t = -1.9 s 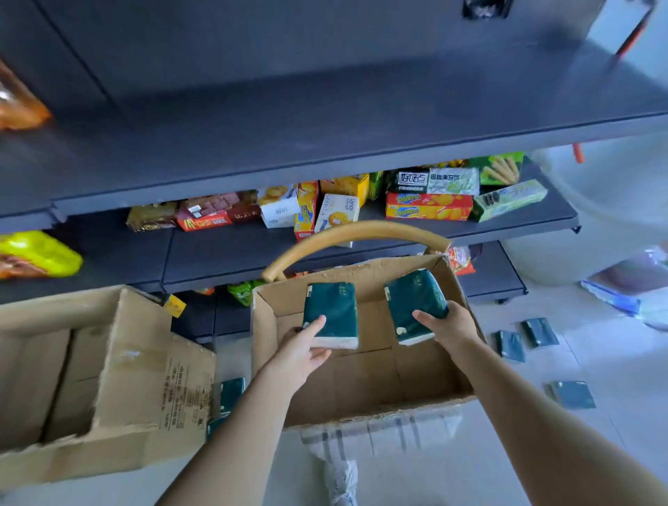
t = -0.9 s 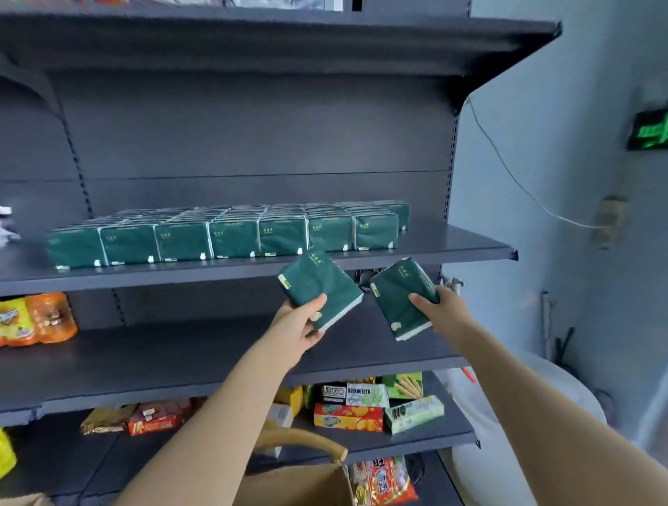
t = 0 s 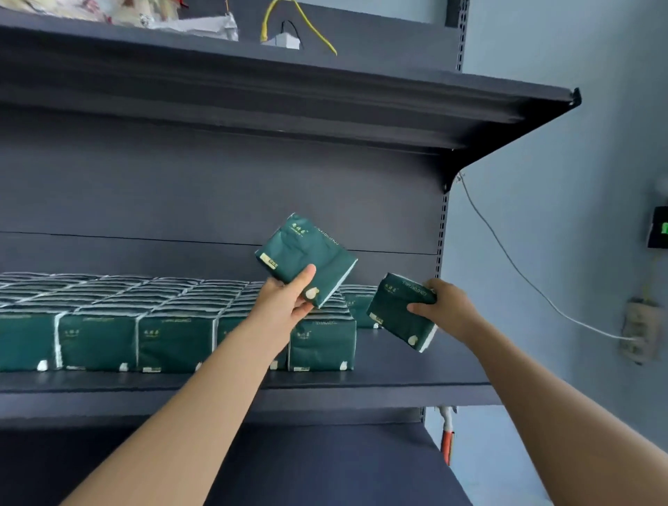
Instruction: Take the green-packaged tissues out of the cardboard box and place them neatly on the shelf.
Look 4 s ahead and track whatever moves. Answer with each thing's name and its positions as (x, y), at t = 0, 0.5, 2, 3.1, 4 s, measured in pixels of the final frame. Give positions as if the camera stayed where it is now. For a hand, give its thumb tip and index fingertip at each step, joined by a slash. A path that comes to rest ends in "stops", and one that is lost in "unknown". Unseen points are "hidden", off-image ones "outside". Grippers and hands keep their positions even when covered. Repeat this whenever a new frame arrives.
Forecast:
green tissue pack: (403, 311) (370, 307) (381, 322) hidden hidden
green tissue pack: (306, 260) (319, 255) (378, 285) (368, 318) (375, 323)
left hand: (313, 266)/(307, 265) (327, 260)/(323, 257) (368, 309)/(359, 302) (351, 332)/(337, 308) (239, 213)/(213, 190)
right hand: (409, 307)/(418, 298) (377, 303)/(375, 289) (390, 298)/(390, 289) (375, 327)/(388, 319) (428, 293)/(436, 260)

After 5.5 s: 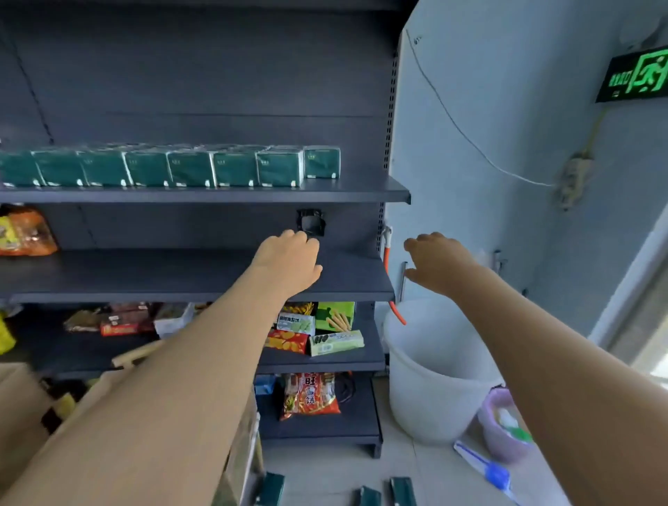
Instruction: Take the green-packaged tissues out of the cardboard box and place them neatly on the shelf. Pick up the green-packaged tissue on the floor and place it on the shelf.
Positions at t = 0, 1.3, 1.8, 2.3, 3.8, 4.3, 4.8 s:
green tissue pack: hidden outside outside outside (456, 448) (481, 353) (448, 233)
green tissue pack: (369, 497) (369, 497) (369, 497) outside (401, 400) (403, 325) (346, 233)
left hand: (321, 257)/(307, 245) outside outside outside (394, 395)/(392, 400) (398, 323)/(394, 333) (344, 236)/(335, 238)
right hand: (411, 262)/(411, 246) outside outside outside (458, 442)/(468, 450) (488, 348)/(493, 351) (461, 227)/(468, 223)

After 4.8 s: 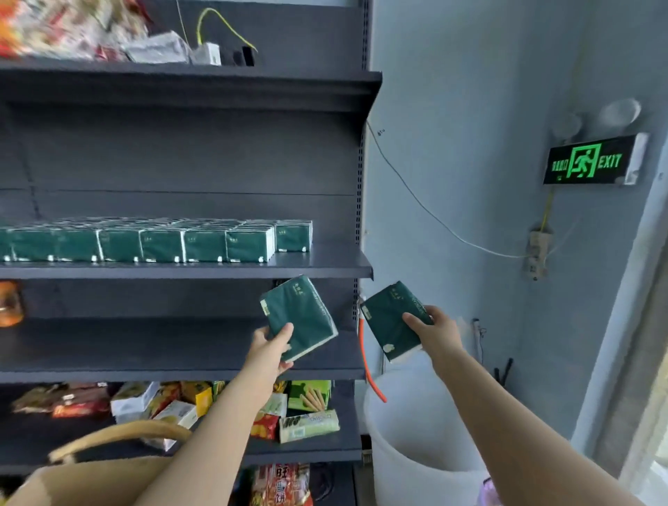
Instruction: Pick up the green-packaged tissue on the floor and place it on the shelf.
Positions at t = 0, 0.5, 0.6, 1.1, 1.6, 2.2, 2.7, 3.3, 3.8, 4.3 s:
green tissue pack: (396, 319) (328, 252) (319, 247) (302, 238) (291, 242) (279, 233) hidden hidden hidden hidden
green tissue pack: (299, 317) (248, 246) (244, 238) (247, 206) (250, 202) (246, 208) (274, 225) (289, 237) (288, 239) (282, 237)
left hand: (291, 323)/(283, 325) (245, 252)/(243, 253) (243, 244)/(241, 244) (249, 212)/(244, 212) (250, 206)/(247, 206) (249, 216)/(246, 212) (274, 236)/(272, 228) (264, 252)/(257, 236) (267, 247)/(262, 234) (264, 230)/(259, 220)
right hand: (406, 314)/(413, 310) (333, 246)/(338, 243) (325, 240)/(329, 237) (302, 232)/(306, 223) (290, 237)/(291, 224) (283, 213)/(279, 216) (284, 229)/(290, 224) (297, 238)/(307, 231) (293, 244)/(306, 239) (309, 247)/(321, 242)

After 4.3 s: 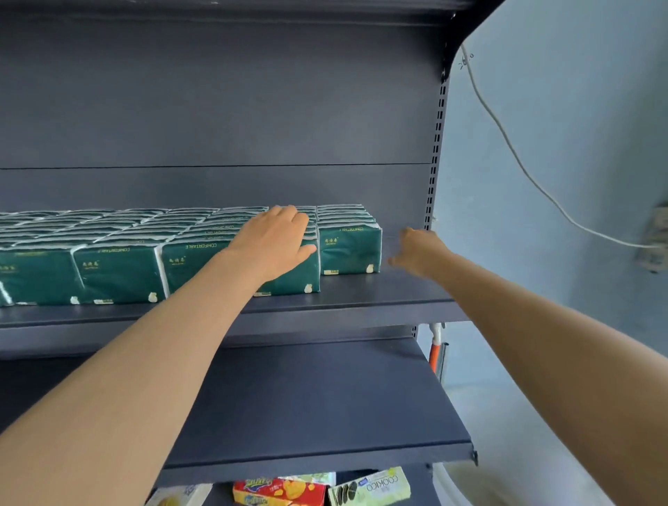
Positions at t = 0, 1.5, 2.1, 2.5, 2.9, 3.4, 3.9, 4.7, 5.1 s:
left hand: (315, 238)/(302, 216) outside outside outside outside outside outside outside outside
right hand: (388, 259)/(404, 247) outside outside outside outside outside outside outside outside

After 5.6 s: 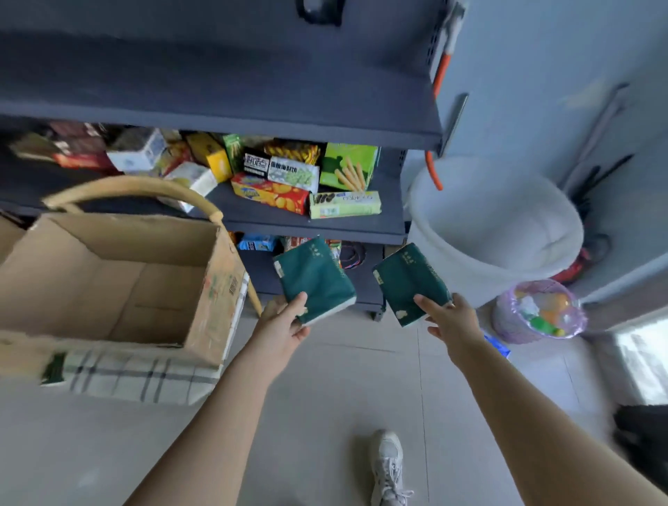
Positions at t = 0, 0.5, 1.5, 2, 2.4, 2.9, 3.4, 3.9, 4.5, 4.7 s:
green tissue pack: (410, 283) (472, 85) outside outside outside outside outside hidden hidden hidden
green tissue pack: (314, 280) (282, 91) outside outside outside outside outside outside outside outside
left hand: (305, 296)/(305, 296) (271, 121)/(269, 96) outside outside outside outside outside outside outside outside
right hand: (417, 295)/(431, 297) (490, 111)/(515, 112) outside outside outside outside outside outside outside outside

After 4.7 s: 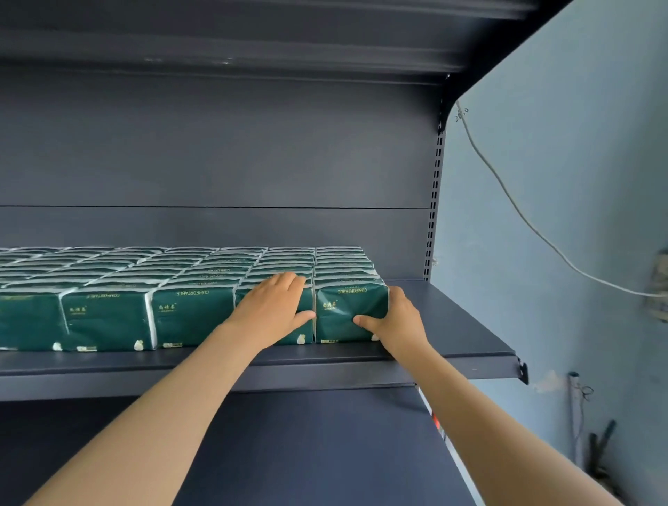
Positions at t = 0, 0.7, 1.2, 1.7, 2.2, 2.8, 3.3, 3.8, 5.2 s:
green tissue pack: (351, 312) (348, 295) (348, 295) (348, 295) (348, 295) (348, 295) (348, 295) hidden hidden
left hand: (318, 306)/(307, 269) (242, 493)/(180, 434) unknown
right hand: (356, 315)/(377, 297) (501, 438)/(490, 382) unknown

